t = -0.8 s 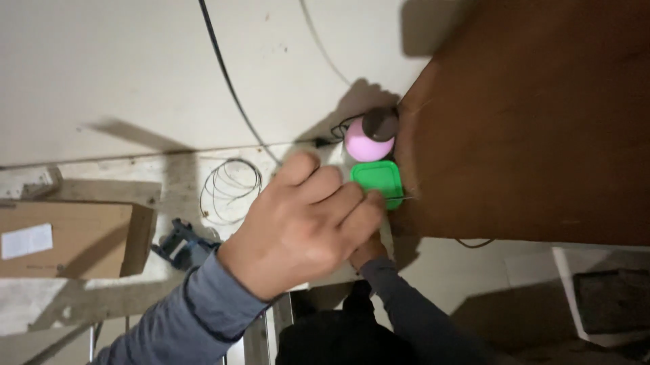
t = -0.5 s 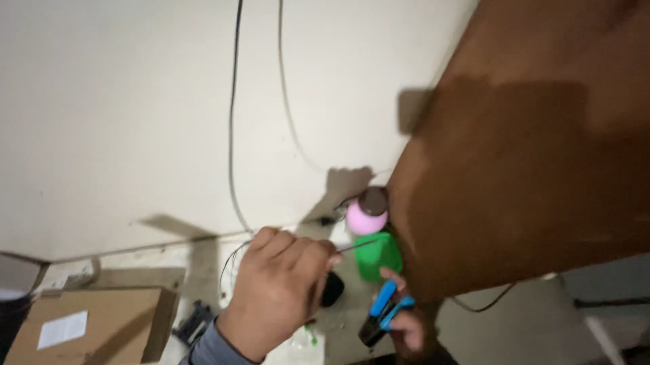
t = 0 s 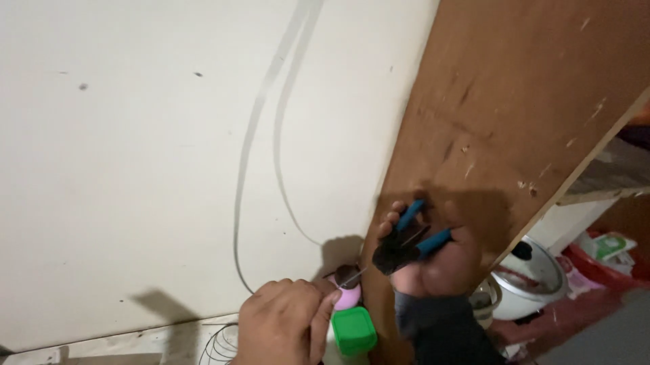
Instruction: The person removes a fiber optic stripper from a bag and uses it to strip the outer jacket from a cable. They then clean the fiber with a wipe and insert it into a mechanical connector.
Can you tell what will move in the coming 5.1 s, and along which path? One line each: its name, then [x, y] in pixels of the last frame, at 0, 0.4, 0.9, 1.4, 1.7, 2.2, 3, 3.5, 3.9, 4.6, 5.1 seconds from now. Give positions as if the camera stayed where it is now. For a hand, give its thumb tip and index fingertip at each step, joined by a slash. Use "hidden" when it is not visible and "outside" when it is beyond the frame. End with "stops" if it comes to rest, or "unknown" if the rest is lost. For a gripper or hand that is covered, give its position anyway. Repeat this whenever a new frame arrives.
blue-handled fiber stripper: [408, 239] [398, 239] [374, 253] [376, 250] [372, 252] [362, 248] [359, 243] [338, 213] [401, 191] outside outside
black fiber optic cable: [237, 233] [231, 224] [238, 226] [262, 216] [236, 213] [237, 205] [287, 209] [359, 146] [299, 208] [305, 240] [279, 243]
left hand: [333, 296]/[323, 297] [336, 301]/[331, 300] [335, 298]/[330, 293] [337, 297]/[337, 287] [336, 299]/[333, 295] [325, 297]/[326, 292] [323, 282]/[320, 280] [331, 248]/[330, 255] [320, 270]/[319, 273] [332, 280]/[336, 272] [310, 272]/[313, 265]
right hand: [455, 207]/[422, 192] [436, 202]/[407, 195] [422, 214]/[393, 198] [449, 213]/[398, 192] [446, 216]/[400, 179] [410, 205]/[364, 204] [410, 199]/[359, 202] [363, 161]/[339, 186] [422, 152]/[402, 173] outside outside

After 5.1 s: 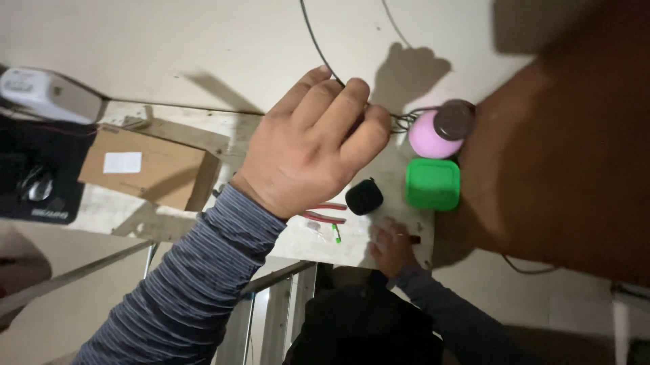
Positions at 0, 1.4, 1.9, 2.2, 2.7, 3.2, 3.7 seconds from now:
black fiber optic cable: [320, 53] [435, 52] [340, 114] [400, 11] [575, 50] outside outside
gray fiber length guide: hidden [310, 113] [265, 169] [162, 185] [123, 115] [274, 110] [305, 149]
left hand: [363, 123]/[372, 113] [327, 119]/[316, 107] [215, 168]/[225, 143] [149, 211]/[150, 173] [110, 163]/[101, 149] [270, 164]/[255, 161] [295, 170]/[293, 169]
right hand: [372, 243]/[374, 225] [326, 148]/[335, 113] [351, 150]/[339, 84] [290, 149]/[270, 133] [315, 141]/[305, 104] [299, 37]/outside [446, 18]/[439, 16]

